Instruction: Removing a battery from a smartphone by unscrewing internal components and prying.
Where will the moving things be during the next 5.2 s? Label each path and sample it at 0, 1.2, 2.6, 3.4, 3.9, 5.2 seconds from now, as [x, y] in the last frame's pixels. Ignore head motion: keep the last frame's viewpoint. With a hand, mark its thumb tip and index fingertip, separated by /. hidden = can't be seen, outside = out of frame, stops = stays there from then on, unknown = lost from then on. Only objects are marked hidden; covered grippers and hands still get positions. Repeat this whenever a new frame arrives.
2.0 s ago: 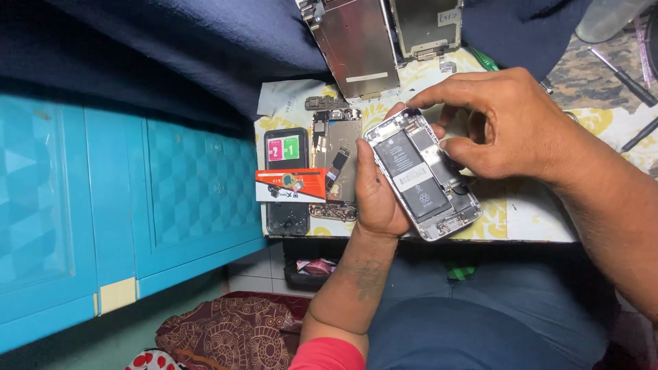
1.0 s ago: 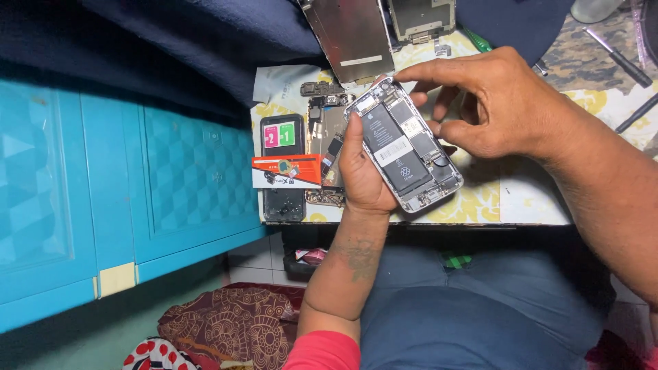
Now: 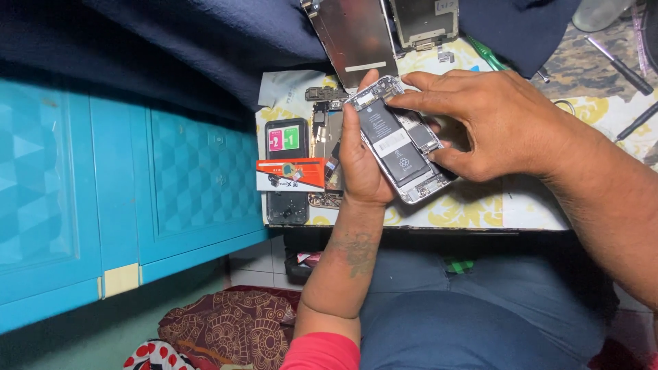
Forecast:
opened smartphone with black battery: [400, 140] [400, 141] [399, 138] [405, 141] [413, 147] [413, 160]
left hand: [349, 105]/[374, 72] [390, 136]/[380, 82] [403, 132]/[373, 80] [405, 138]/[371, 78] [419, 149]/[427, 103] [424, 162]/[448, 137]
right hand: [444, 152]/[393, 100] [444, 138]/[412, 121] [427, 139]/[407, 105] [450, 128]/[406, 77] [449, 133]/[411, 53] [455, 160]/[396, 102]

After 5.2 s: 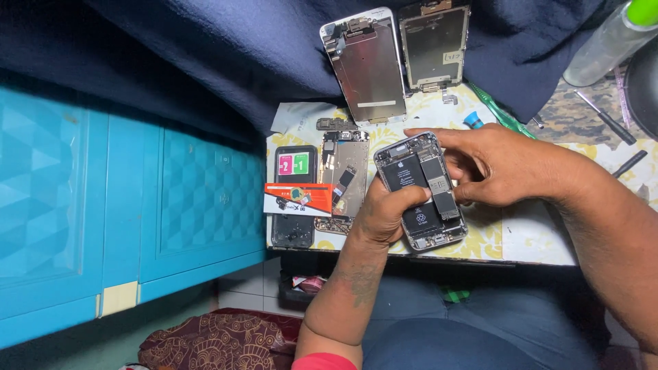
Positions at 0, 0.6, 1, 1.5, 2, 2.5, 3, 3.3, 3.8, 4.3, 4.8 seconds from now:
opened smartphone with black battery: [421, 191] [424, 186] [420, 183] [432, 195] [432, 193] [432, 195] [430, 199] [429, 198] [434, 207] [436, 205] [442, 206]
left hand: [432, 194]/[454, 172] [432, 186]/[446, 157] [426, 179]/[432, 138] [439, 189]/[444, 166] [436, 186]/[441, 160] [431, 184]/[440, 157] [425, 185]/[439, 165] [429, 189]/[461, 177] [430, 185]/[473, 194] [435, 187]/[472, 187] [446, 187]/[464, 173]
right hand: [459, 193]/[405, 136] [464, 185]/[416, 113] [460, 162]/[427, 99] [449, 141]/[450, 137] [447, 147]/[445, 150] [454, 148]/[446, 152] [460, 150]/[447, 153] [469, 142]/[464, 143] [464, 139]/[458, 149] [469, 139]/[457, 147] [474, 142]/[454, 149]

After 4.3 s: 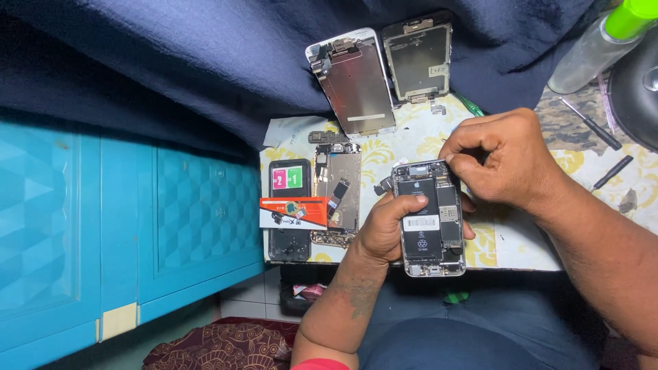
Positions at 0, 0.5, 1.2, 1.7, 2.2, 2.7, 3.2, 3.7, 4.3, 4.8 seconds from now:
opened smartphone with black battery: [429, 218] [435, 218] [436, 227] [439, 224] stops
left hand: [427, 200]/[463, 198] [437, 200]/[455, 184] [435, 204]/[465, 196] [440, 205]/[468, 195] [442, 205]/[469, 196] [442, 206]/[472, 198] [444, 204]/[474, 196] [443, 204]/[472, 193] [441, 203]/[473, 194] [439, 199]/[471, 193]
right hand: [457, 153]/[445, 161] [463, 155]/[444, 163] [470, 161]/[446, 173] [473, 162]/[448, 173] [475, 164]/[451, 175] [477, 166]/[452, 180] [476, 164]/[451, 178] [475, 164]/[452, 178] [474, 163]/[451, 175] [470, 163]/[450, 170]

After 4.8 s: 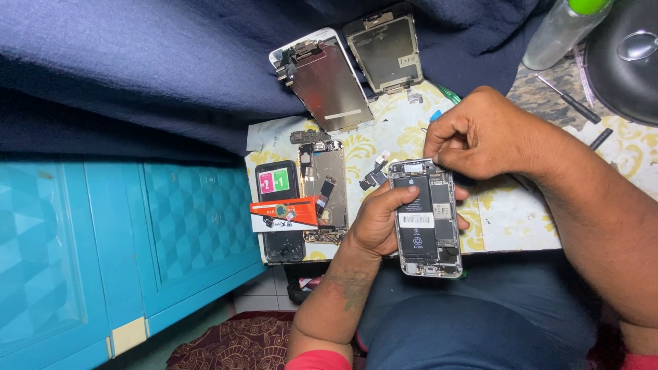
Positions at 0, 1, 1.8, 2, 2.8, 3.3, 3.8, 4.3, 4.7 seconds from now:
opened smartphone with black battery: [426, 217] [429, 216] [419, 210] [422, 205] [424, 202] [423, 204] [421, 208] stops
left hand: [419, 191]/[451, 182] [412, 185]/[444, 174] [379, 166]/[442, 175] [379, 165]/[443, 162] [376, 162]/[440, 155] [377, 161]/[442, 155] [378, 161]/[443, 168] [380, 162]/[447, 182] [381, 163]/[446, 183]
right hand: [447, 152]/[429, 161] [435, 160]/[417, 151] [440, 147]/[413, 149] [440, 150]/[416, 153] [438, 155]/[414, 153] [430, 156]/[412, 148] [437, 154]/[417, 155] [443, 154]/[421, 161] [441, 156]/[421, 164]

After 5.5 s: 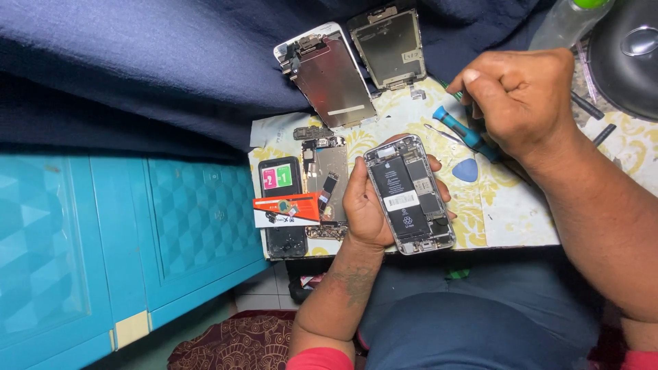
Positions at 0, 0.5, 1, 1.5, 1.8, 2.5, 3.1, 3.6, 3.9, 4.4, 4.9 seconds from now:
blue-handled screwdriver: [470, 137] [470, 137] [432, 126] [457, 99] [474, 107] [385, 169] [389, 165] [381, 167] [380, 167] [368, 170] [387, 153]
left hand: [363, 159]/[408, 139] [358, 159]/[406, 132] [360, 161]/[412, 139] [363, 158]/[414, 134] [365, 157]/[416, 133] [370, 154]/[423, 131] [376, 152]/[430, 128] [380, 153]/[422, 136] [379, 154]/[421, 135] [377, 153]/[420, 133] [373, 153]/[426, 142]
right hand: [473, 71]/[453, 87] [440, 123]/[432, 92] [440, 135]/[422, 104] [468, 96]/[442, 74] [514, 64]/[520, 35] [417, 141]/[414, 133] [427, 158]/[417, 144] [412, 143]/[406, 142] [412, 145]/[405, 142] [397, 149]/[386, 154] [384, 150]/[378, 151]

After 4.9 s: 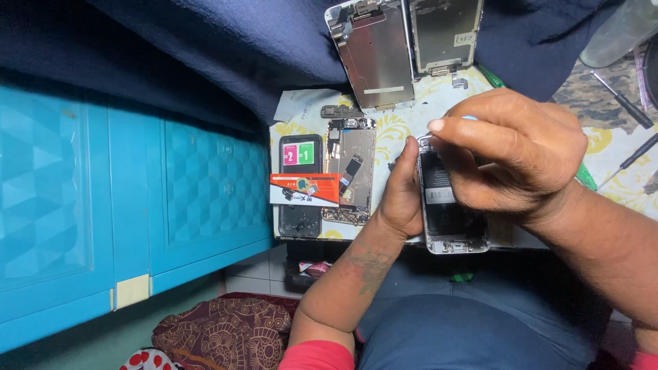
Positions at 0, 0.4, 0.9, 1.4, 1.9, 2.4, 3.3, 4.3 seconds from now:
opened smartphone with black battery: [444, 196] [451, 199] [452, 200] [453, 199] [455, 200] [456, 197] stops
blue-handled screwdriver: [466, 119] [455, 127] [443, 135] [453, 118] [453, 115] [456, 114] stops
left hand: [411, 137]/[469, 131] [418, 137]/[470, 138] [419, 140]/[475, 145] [421, 139]/[471, 132] [422, 137]/[474, 137] [420, 136]/[471, 135] [420, 136]/[474, 132] [419, 135]/[473, 130]
right hand: [444, 125]/[439, 124] [459, 110]/[443, 110] [467, 128]/[434, 114] [461, 113]/[441, 85] [452, 123]/[439, 69] [453, 117]/[436, 76] [473, 119]/[451, 76] [462, 113]/[472, 57]

